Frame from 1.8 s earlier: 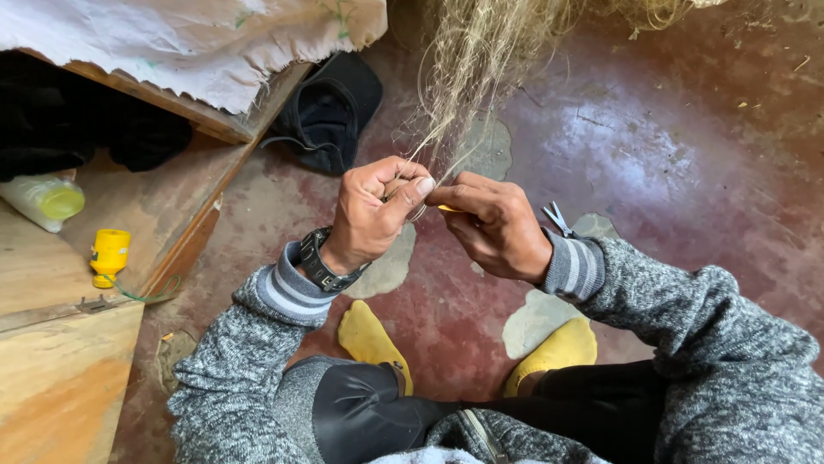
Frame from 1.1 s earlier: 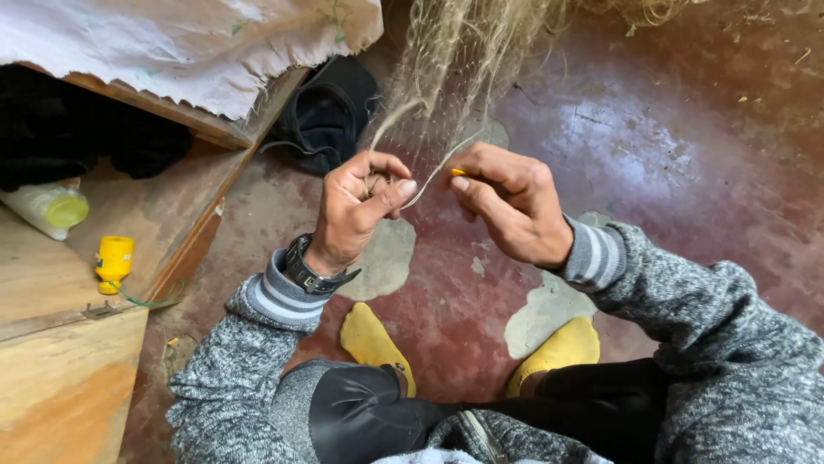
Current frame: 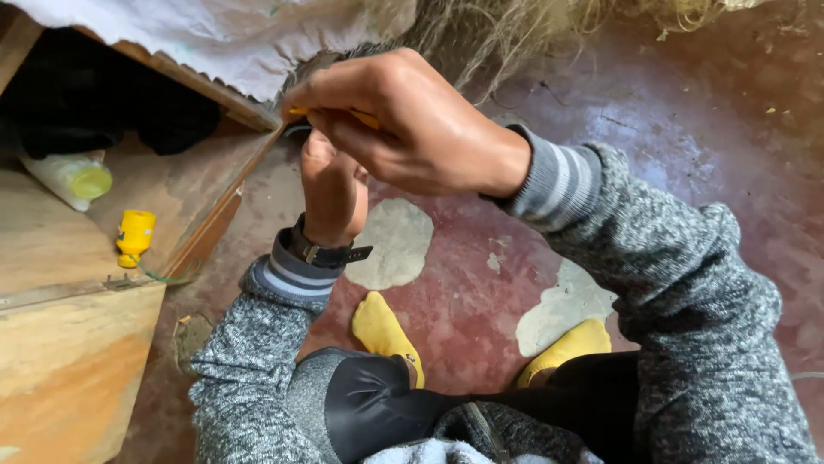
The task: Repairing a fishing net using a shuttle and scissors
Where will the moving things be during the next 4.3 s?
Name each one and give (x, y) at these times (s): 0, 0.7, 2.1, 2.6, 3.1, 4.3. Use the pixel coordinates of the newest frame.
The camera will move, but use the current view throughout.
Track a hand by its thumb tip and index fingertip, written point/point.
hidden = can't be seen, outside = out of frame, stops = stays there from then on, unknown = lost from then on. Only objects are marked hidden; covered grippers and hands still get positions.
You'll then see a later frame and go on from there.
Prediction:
pale nylon fishing net: (470, 36) (340, 73) (505, 44) (503, 45) (504, 51) outside
yellow netting shuttle: (354, 116) (382, 109) (464, 166) (499, 131) (469, 168) (544, 339)
left hand: (362, 125)/(361, 104) (343, 143)/(347, 140) (445, 137)/(449, 134) (448, 139)/(460, 135) (457, 141)/(459, 140) (417, 140)/(426, 145)
right hand: (307, 117)/(282, 119) (333, 103)/(338, 111) (485, 141)/(487, 136) (522, 128)/(516, 121) (473, 160)/(461, 151) (502, 286)/(488, 279)

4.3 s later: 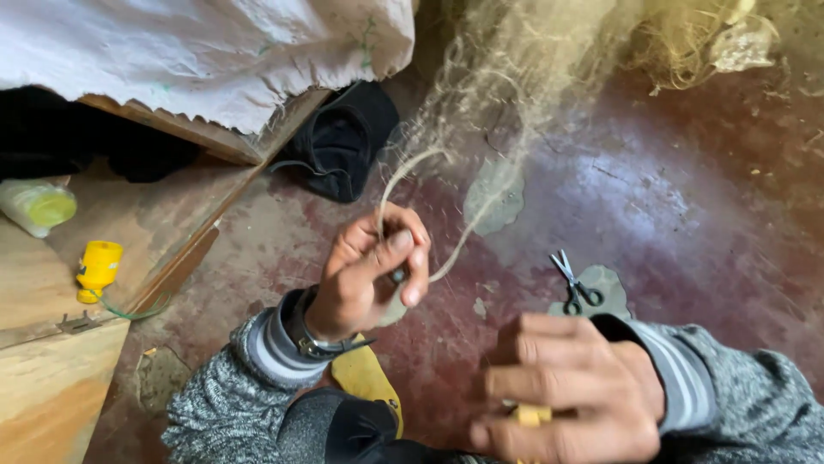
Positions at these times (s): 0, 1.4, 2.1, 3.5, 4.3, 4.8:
pale nylon fishing net: (515, 84) (492, 117) (496, 122) (545, 72) outside (630, 51)
yellow netting shuttle: (530, 418) (548, 444) stops
black-handled scissors: (573, 285) (580, 279) (487, 309) (593, 218) (565, 260) (551, 280)
left hand: (408, 240)/(418, 244) (380, 265)/(388, 278) (396, 272)/(405, 281) (320, 163)/(341, 162) (353, 101)/(380, 98) (366, 105)/(391, 103)
right hand: (496, 445)/(481, 429) (579, 311)/(589, 278) (492, 305)/(490, 273) (589, 239)/(595, 202) (520, 112)/(499, 94) (693, 153)/(694, 150)

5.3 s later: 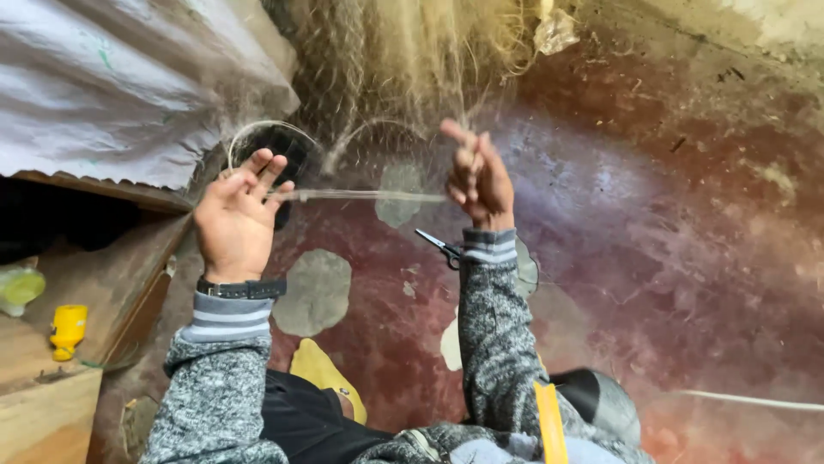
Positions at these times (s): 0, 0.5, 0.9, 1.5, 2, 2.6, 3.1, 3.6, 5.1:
pale nylon fishing net: (406, 75) (405, 68) (398, 70) (404, 67) (403, 67) (396, 65) (386, 67) (390, 77) (400, 59)
left hand: (240, 175)/(254, 184) (306, 158)/(315, 153) (276, 151)/(278, 151) (225, 138)/(288, 133) (220, 138)/(290, 129) (196, 130)/(233, 135) (233, 141)/(241, 158) (172, 146)/(203, 142) (303, 168)/(320, 154)
right hand: (486, 137)/(446, 122) (529, 116)/(515, 114) (527, 123)/(513, 118) (510, 121)/(499, 117) (499, 120)/(490, 115) (541, 134)/(518, 107) (459, 142)/(449, 142) (524, 139)/(489, 116) (485, 131)/(454, 122)

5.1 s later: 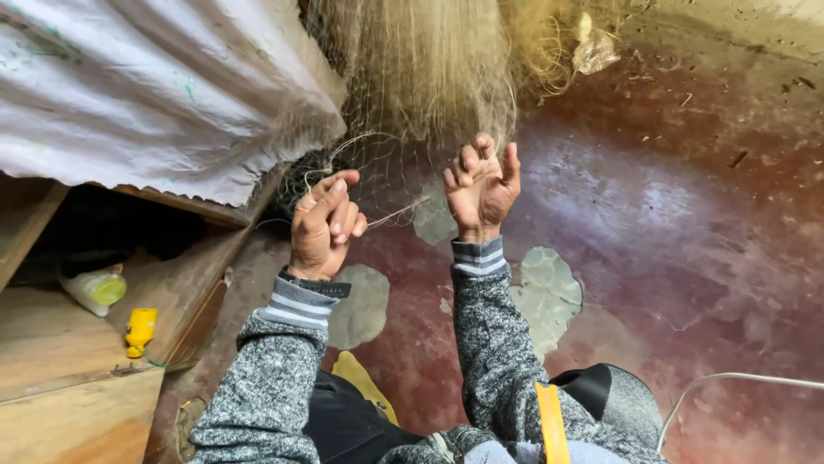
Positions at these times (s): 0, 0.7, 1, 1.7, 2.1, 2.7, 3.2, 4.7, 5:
pale nylon fishing net: (431, 84) (421, 88) (425, 92) (427, 77) (418, 81) (411, 79) (423, 76) (441, 106) (440, 106)
left hand: (341, 185)/(357, 172) (316, 183)/(322, 198) (290, 178)/(296, 204) (273, 172)/(288, 209) (274, 173)/(290, 210) (283, 171)/(299, 207) (259, 170)/(279, 193) (277, 154)/(300, 157) (278, 146)/(314, 148)
right hand: (515, 148)/(483, 140) (469, 155)/(464, 143) (486, 153)/(483, 148) (496, 156)/(488, 143) (498, 154)/(487, 140) (499, 155)/(488, 139) (507, 155)/(494, 139) (553, 181)/(536, 177) (548, 179)/(531, 179)

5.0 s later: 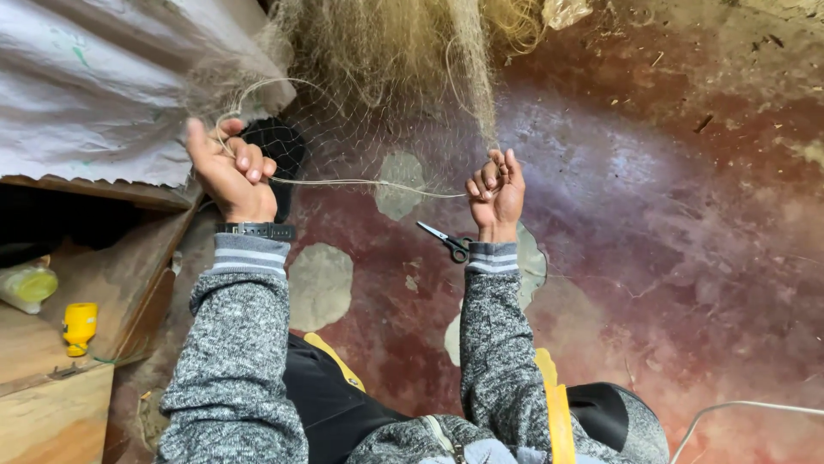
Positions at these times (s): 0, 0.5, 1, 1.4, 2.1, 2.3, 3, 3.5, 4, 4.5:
pale nylon fishing net: (386, 71) (381, 68) (369, 68) (372, 64) (370, 72) (375, 71) (355, 81) (319, 91) (303, 95) (298, 96)
black-handled scissors: (447, 241) (447, 241) (447, 241) (447, 241) (447, 241) (447, 241) (447, 241) (447, 241) (435, 233) (435, 192)
left hand: (190, 124)/(239, 124) (240, 145)/(276, 150) (288, 173)/(298, 162) (254, 164)/(262, 179) (312, 173)/(315, 159) (293, 171)/(300, 163) (241, 188)/(257, 192) (241, 223)/(261, 220) (229, 223)/(253, 226) (214, 228)/(244, 243)
right hand: (510, 151)/(492, 151) (433, 173)/(424, 164) (459, 162)/(453, 169) (468, 149)/(448, 139) (436, 163)/(429, 152) (438, 162)/(431, 151) (424, 174)/(418, 163) (452, 156)/(419, 163) (447, 244)/(450, 236) (435, 197)/(441, 192)

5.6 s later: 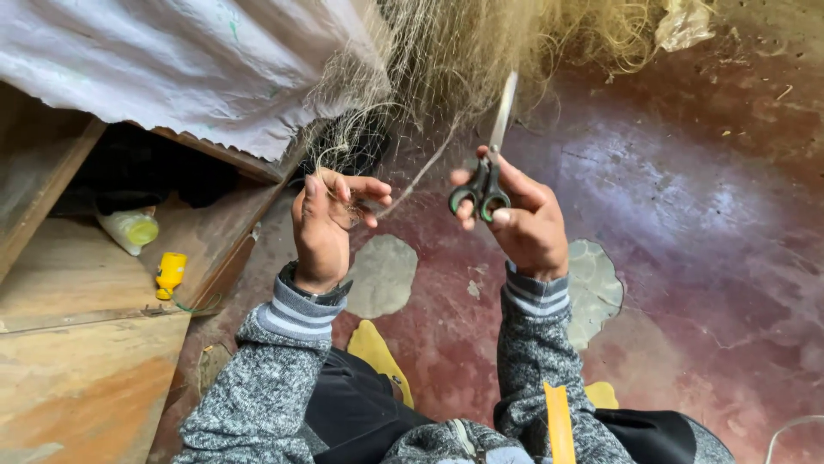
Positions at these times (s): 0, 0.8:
black-handled scissors: (489, 165) (435, 235)
right hand: (494, 222)/(487, 152) (458, 263)/(426, 227)

